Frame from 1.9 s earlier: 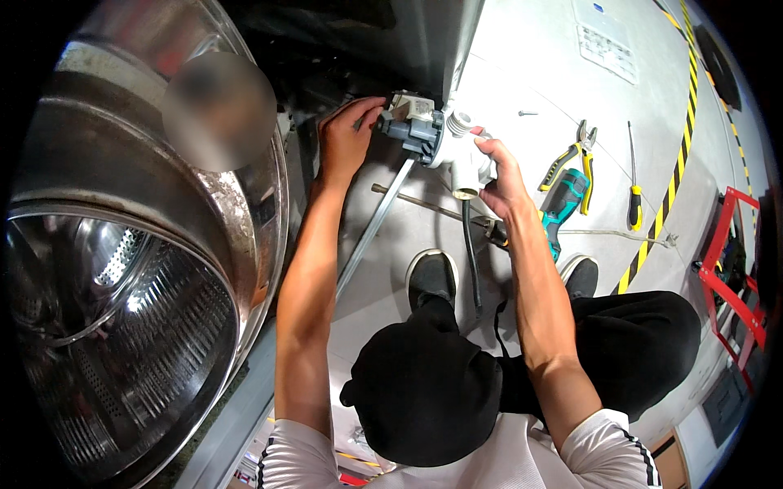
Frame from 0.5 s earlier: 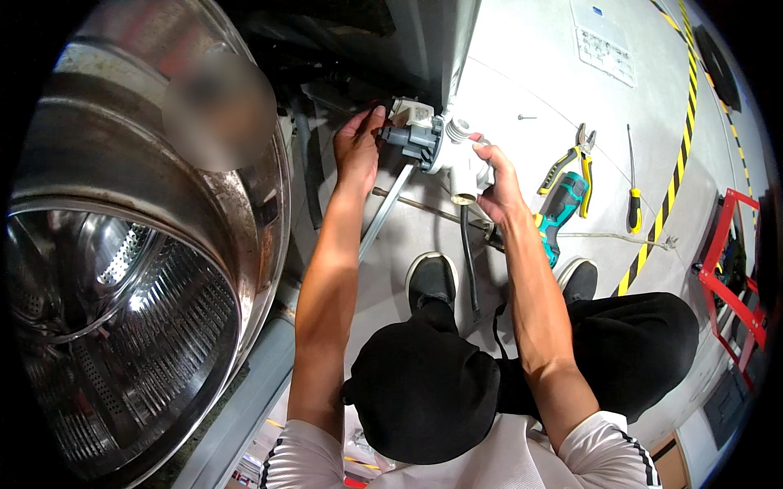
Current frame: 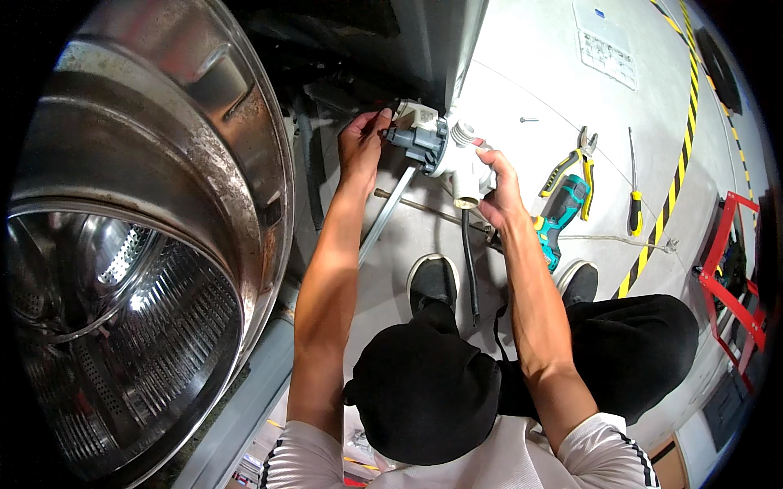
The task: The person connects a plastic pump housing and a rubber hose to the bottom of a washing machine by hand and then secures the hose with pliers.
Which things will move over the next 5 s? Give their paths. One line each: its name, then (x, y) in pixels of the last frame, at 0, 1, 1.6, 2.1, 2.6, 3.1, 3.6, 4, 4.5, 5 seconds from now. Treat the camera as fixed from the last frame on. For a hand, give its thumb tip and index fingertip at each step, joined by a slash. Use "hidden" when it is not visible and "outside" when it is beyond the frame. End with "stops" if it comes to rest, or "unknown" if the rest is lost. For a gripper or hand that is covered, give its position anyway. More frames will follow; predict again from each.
white plastic pump housing: (448, 152) (445, 153) (447, 153) (450, 143) (450, 140) (447, 141) (434, 153) (430, 152) (406, 145) (398, 149)
left hand: (384, 111)/(388, 114) (370, 104)/(378, 107) (360, 105)/(368, 107) (362, 108)/(369, 108) (362, 109)/(368, 108) (365, 133)/(377, 134) (435, 199)/(436, 194) (440, 211)/(432, 184) (403, 185)/(423, 179) (386, 184)/(408, 182)
right hand: (482, 153)/(468, 141) (479, 155)/(468, 143) (481, 153)/(468, 143) (485, 143)/(469, 144) (493, 126)/(470, 146) (483, 138)/(468, 144) (469, 151)/(470, 145) (458, 146)/(468, 140) (409, 171)/(447, 126) (464, 135)/(446, 119)

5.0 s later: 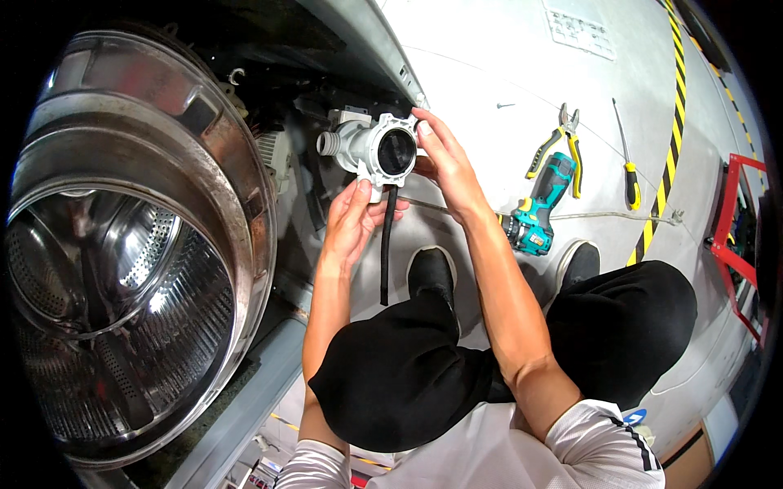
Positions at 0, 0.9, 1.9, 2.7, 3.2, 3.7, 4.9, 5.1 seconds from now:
white plastic pump housing: (369, 147) (355, 160) (349, 159) (340, 138) (367, 129) (372, 123) stops
left hand: (363, 180)/(387, 177) (344, 187)/(359, 188) (346, 188)/(358, 186) (340, 165)/(346, 162) (368, 153)/(372, 153) (379, 144)/(381, 144) (372, 149)/(383, 156) (378, 174)/(383, 174)
right hand: (422, 124)/(411, 113) (447, 140)/(439, 144) (441, 144)/(436, 148) (439, 149)/(434, 151) (444, 150)/(439, 153) (442, 152)/(437, 155) (427, 138)/(430, 136) (430, 138)/(431, 138)

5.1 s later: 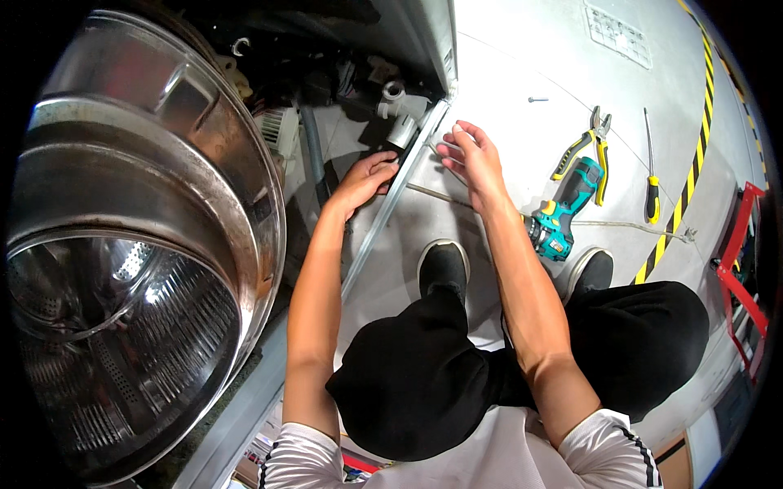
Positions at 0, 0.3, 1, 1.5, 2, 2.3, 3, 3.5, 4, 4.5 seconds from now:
grey rubber hose with clamp: (323, 196) (323, 196) (319, 213) (292, 250) (282, 248) (287, 227) (325, 196) (322, 186) (314, 177) (304, 189)
left hand: (394, 160)/(398, 159) (391, 195)/(393, 181) (338, 207)/(311, 190) (317, 184)/(324, 181) (308, 189)/(320, 177) (311, 191)/(316, 179) (353, 162)/(366, 154) (343, 161)/(351, 151) (336, 154)/(345, 144) (334, 158)/(344, 146)
right hand: (455, 127)/(454, 126) (455, 134)/(453, 134) (453, 137)/(450, 135) (410, 111)/(420, 94) (402, 121)/(404, 89) (394, 114)/(407, 96) (397, 105)/(403, 84) (393, 106)/(406, 92) (396, 108)/(408, 89) (403, 106)/(406, 81)

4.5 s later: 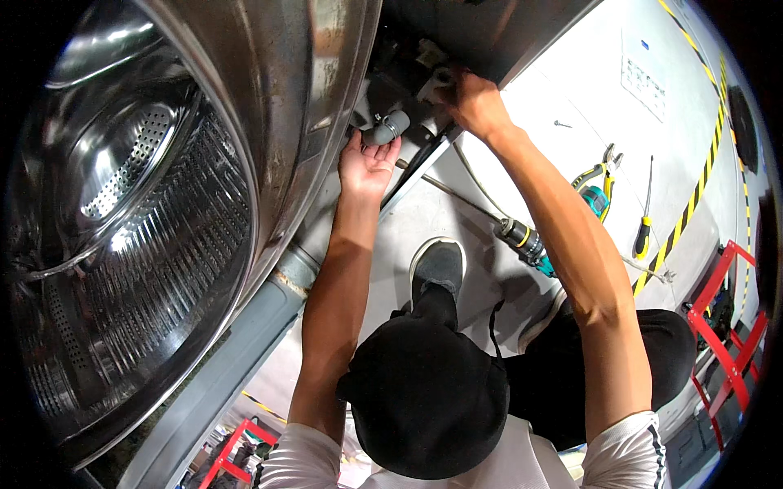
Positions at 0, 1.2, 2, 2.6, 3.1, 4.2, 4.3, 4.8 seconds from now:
white plastic pump housing: (434, 90) (433, 90) (408, 94) (425, 104) (432, 131) (436, 134) (436, 135) (427, 134)
grey rubber hose with clamp: (380, 132) (381, 136) (364, 169) (346, 165) (374, 157) (373, 159) stops
left hand: (355, 130)/(367, 121) (358, 123)/(369, 117) (348, 146)/(360, 141) (332, 127)/(361, 121) (356, 119)/(381, 119) (361, 117)/(381, 120) (360, 117)/(379, 120) (372, 123)/(377, 126)
right hand: (440, 97)/(449, 74) (444, 97)/(448, 78) (419, 90)/(425, 70) (433, 95)/(447, 82) (436, 123)/(457, 111) (439, 143)/(459, 144) (438, 142)/(459, 143) (426, 140)/(451, 136)

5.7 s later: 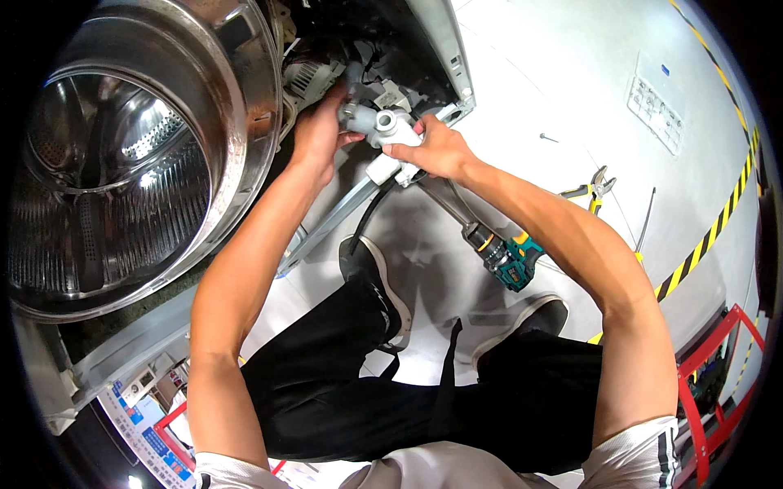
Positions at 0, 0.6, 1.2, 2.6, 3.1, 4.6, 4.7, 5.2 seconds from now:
white plastic pump housing: (393, 137) (392, 132) (386, 136) (375, 140) stops
grey rubber hose with clamp: (352, 116) (365, 125) (356, 138) (336, 146) (340, 143) (334, 151) stops
left hand: (343, 87)/(351, 96) (373, 87)/(357, 86) (349, 102)/(348, 102) (318, 125)/(329, 128) (320, 121)/(328, 122) (309, 137)/(320, 137) stops
right hand: (388, 151)/(423, 133) (384, 153)/(421, 132) (380, 160)/(411, 143) (373, 170)/(399, 153) (373, 187)/(398, 159) (372, 190)/(397, 157) (372, 189)/(398, 158) (376, 192)/(400, 150)

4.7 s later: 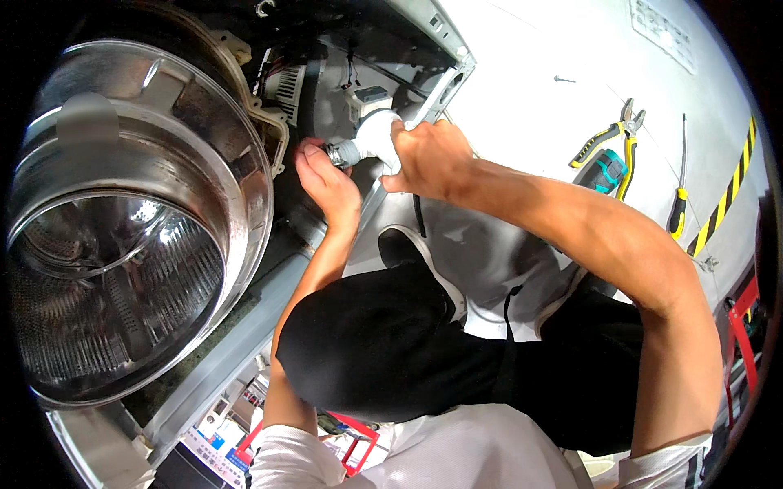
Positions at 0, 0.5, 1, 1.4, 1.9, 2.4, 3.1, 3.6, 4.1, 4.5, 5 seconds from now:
left hand: (309, 145)/(321, 141) (312, 150)/(327, 143) (328, 155)/(325, 124) (364, 161)/(343, 133) (364, 159)/(345, 135) (369, 156)/(351, 136) (369, 156)/(348, 137) (366, 158)/(344, 137) (368, 153)/(343, 134) (359, 160)/(342, 142) (364, 153)/(343, 132)

